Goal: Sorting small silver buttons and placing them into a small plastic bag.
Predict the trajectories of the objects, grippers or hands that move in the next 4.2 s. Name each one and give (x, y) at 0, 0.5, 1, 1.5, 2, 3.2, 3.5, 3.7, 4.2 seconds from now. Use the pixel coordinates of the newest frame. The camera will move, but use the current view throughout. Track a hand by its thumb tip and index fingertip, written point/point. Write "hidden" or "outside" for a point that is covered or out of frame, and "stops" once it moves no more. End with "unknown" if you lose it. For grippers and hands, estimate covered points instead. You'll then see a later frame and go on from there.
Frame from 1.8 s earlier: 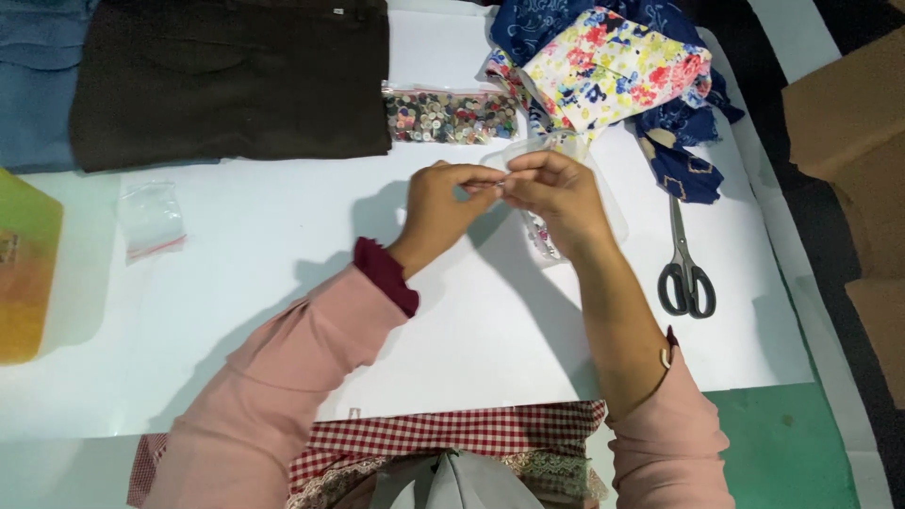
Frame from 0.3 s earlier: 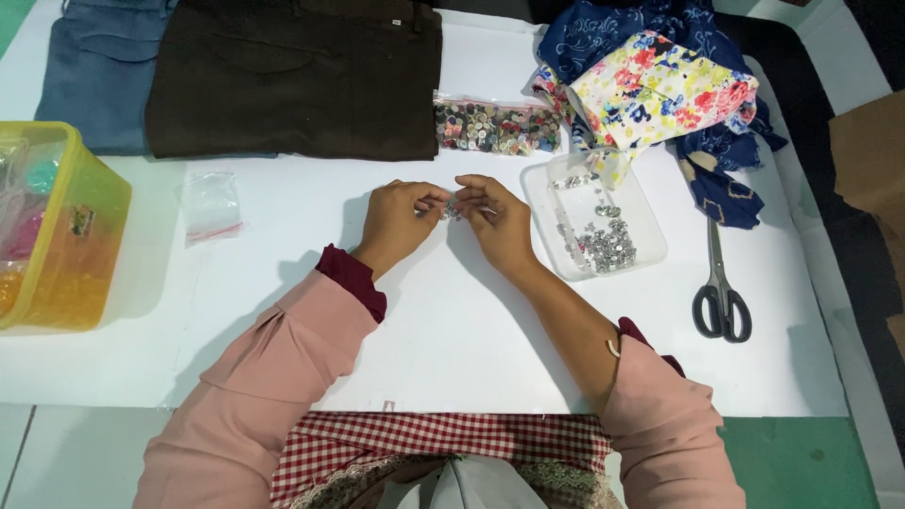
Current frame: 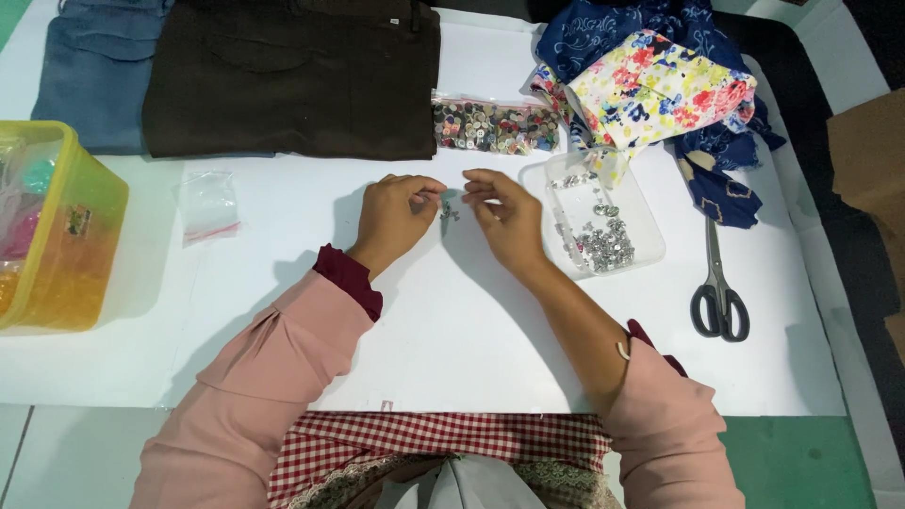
small silver button: hidden hidden hidden hidden hidden (614, 201) (573, 197) (508, 199) (451, 208)
left hand: (432, 202)/(441, 193) (502, 210)/(515, 202) (585, 225)/(588, 230) (577, 219)/(576, 233) (573, 221)/(574, 231) (604, 212)/(609, 207) (571, 207)/(573, 196) (509, 208)/(508, 197) (438, 219)/(436, 210)
right hand: (475, 202)/(467, 176) (615, 201)/(610, 184) (615, 231)/(606, 223) (608, 238)/(599, 231) (613, 236)/(602, 219) (614, 209)/(619, 190) (575, 203)/(579, 185) (510, 201)/(512, 182) (454, 205)/(450, 188)

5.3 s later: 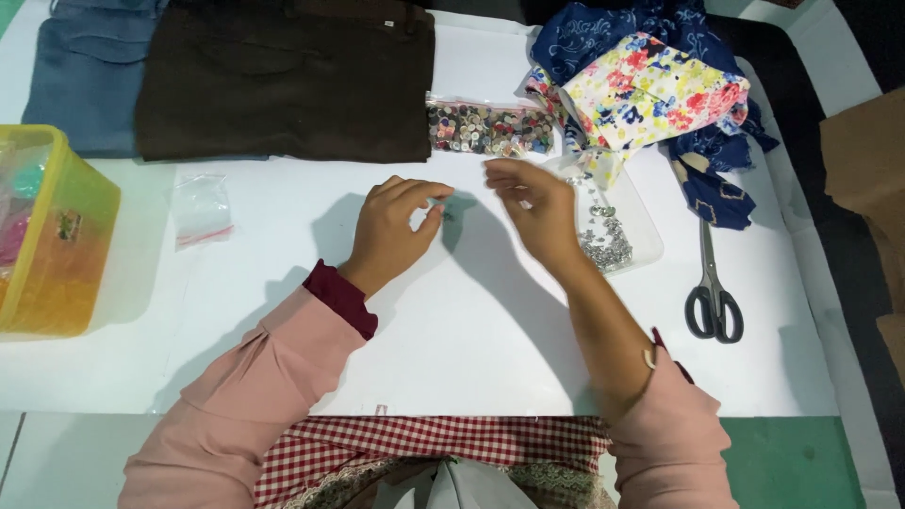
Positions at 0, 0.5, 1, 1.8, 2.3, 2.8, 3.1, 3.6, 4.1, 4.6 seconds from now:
small silver button: hidden hidden hidden hidden hidden hidden hidden (598, 215) (534, 209) (454, 207)
left hand: (437, 207)/(451, 192) (562, 234)/(575, 223) (577, 228)/(576, 237) (576, 226)/(575, 237) (580, 216)/(580, 228) (577, 220)/(582, 230) (579, 226)/(580, 236) (591, 212)/(596, 209) (523, 205)/(518, 191) (424, 214)/(421, 207)
right hand: (502, 193)/(486, 166) (625, 226)/(615, 212) (606, 239)/(595, 228) (607, 233)/(596, 224) (604, 230)/(596, 225) (595, 240)/(595, 233) (593, 250)/(592, 243) (603, 224)/(605, 215) (543, 212)/(540, 200) (455, 212)/(453, 203)

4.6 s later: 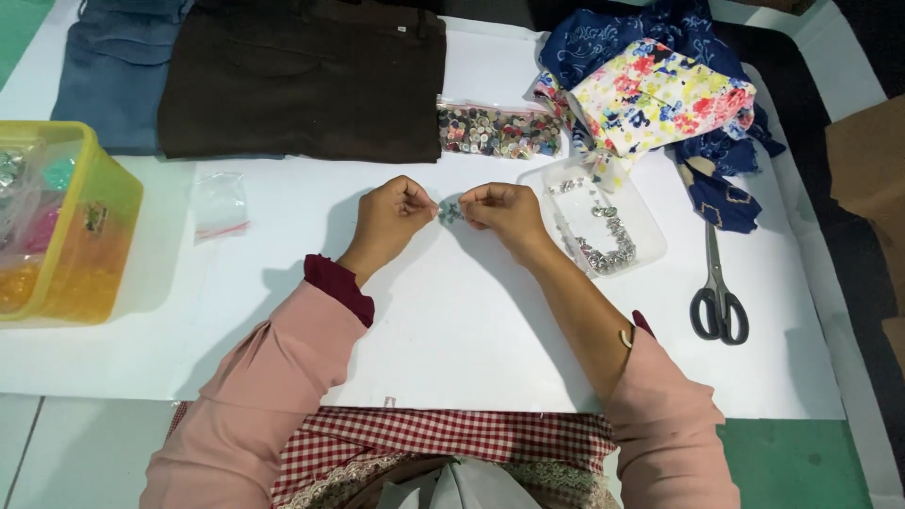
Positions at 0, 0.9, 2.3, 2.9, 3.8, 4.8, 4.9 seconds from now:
left hand: (432, 213)/(430, 206) (441, 221)/(442, 213) (438, 221)/(445, 203) (460, 209)/(471, 193) (573, 233)/(579, 243) (583, 226)/(586, 234) (584, 227)/(586, 234)
right hand: (463, 212)/(461, 203) (463, 216)/(460, 206) (473, 223)/(465, 202) (532, 191)/(521, 171) (605, 261)/(602, 246) (604, 248)/(605, 238) (604, 247)/(605, 238)

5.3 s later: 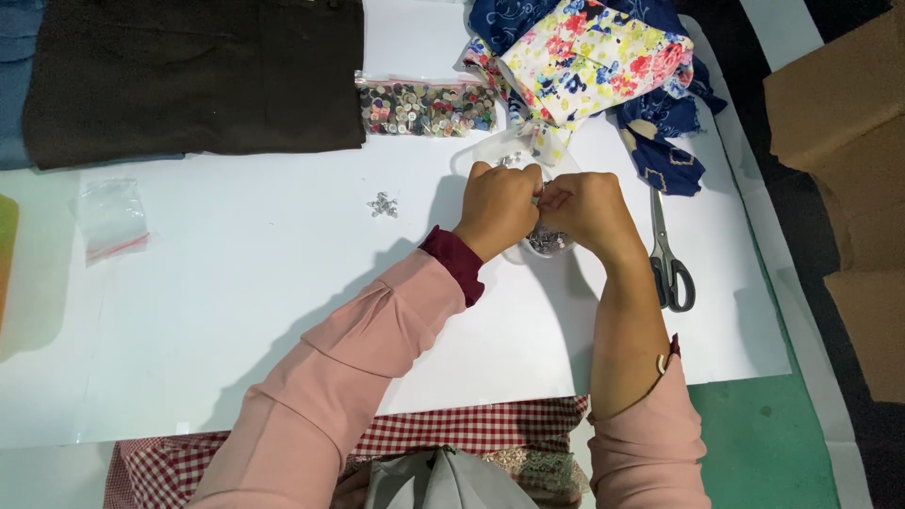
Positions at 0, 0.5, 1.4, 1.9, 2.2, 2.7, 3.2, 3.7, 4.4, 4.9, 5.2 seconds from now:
small silver button: hidden (541, 173) (378, 202) (370, 225) hidden hidden hidden hidden hidden hidden hidden
left hand: (522, 201)/(530, 200) (535, 179)/(543, 165) (371, 210)/(370, 204) (363, 208)/(367, 195) (369, 228)/(367, 188) (368, 216)/(368, 189) (357, 189)/(359, 173) (511, 208)/(520, 197) (506, 189)/(515, 200) (510, 193)/(517, 203) (511, 182)/(520, 183)
right hand: (542, 217)/(544, 202) (541, 180)/(547, 168) (381, 209)/(381, 203) (406, 206)/(397, 197) (403, 214)/(394, 201) (404, 213)/(391, 198) (479, 175)/(469, 162) (540, 202)/(535, 195) (536, 212)/(530, 203) (538, 207)/(531, 205) (537, 189)/(536, 177)

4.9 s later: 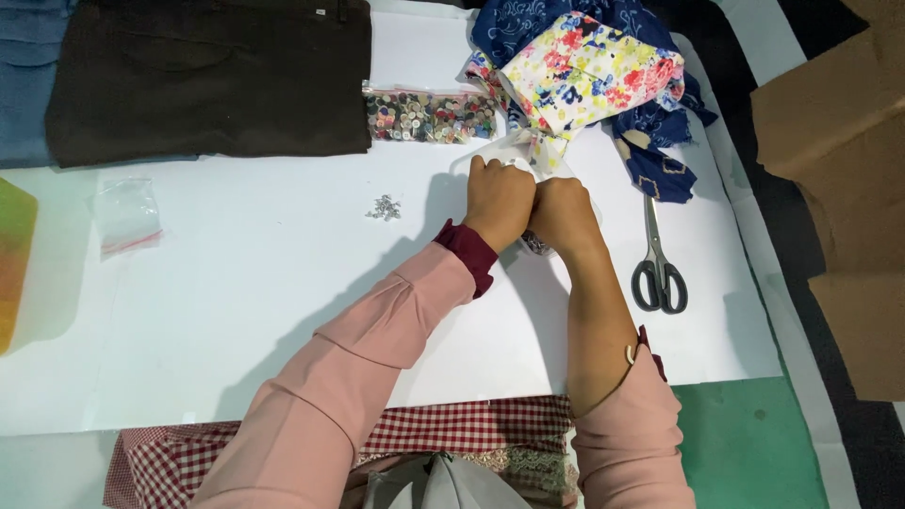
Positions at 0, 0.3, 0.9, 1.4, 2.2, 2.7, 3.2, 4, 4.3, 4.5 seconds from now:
small clear zip bag with red seal: (129, 218) (129, 218) (129, 218) (129, 218) (129, 218) (129, 218) (113, 229) (272, 180) (326, 161) (340, 188)
small silver button: hidden (528, 182) (380, 215) (383, 232) hidden hidden hidden hidden hidden hidden
left hand: (509, 198)/(516, 208) (510, 188)/(518, 188) (371, 221)/(376, 214) (368, 219)/(376, 202) (353, 224)/(354, 205) (124, 262)/(106, 229) (74, 238)/(71, 237) (262, 187)/(249, 191) (318, 164)/(307, 169) (327, 182)/(322, 190)
right hand: (536, 212)/(530, 210) (535, 194)/(534, 183) (414, 226)/(408, 217) (408, 230)/(398, 219) (399, 220)/(383, 213) (211, 251)/(182, 245) (136, 224)/(118, 223) (272, 174)/(260, 154) (323, 157)/(325, 150) (335, 186)/(335, 175)

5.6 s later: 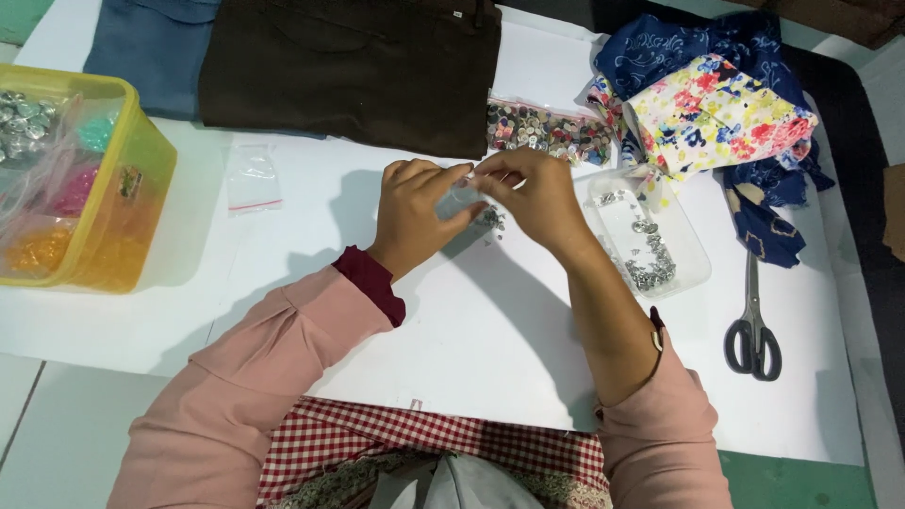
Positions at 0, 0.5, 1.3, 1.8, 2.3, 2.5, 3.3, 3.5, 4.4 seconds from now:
small silver button: hidden hidden (483, 200) (490, 180) (473, 185) hidden hidden hidden hidden
right hand: (473, 183)/(475, 171) (493, 200)/(486, 196) (492, 208)/(482, 198) (486, 186)/(489, 167) (474, 189)/(467, 162) (486, 176)/(481, 149) (492, 212)/(484, 206) (488, 219)/(481, 208) (492, 220)/(487, 210)

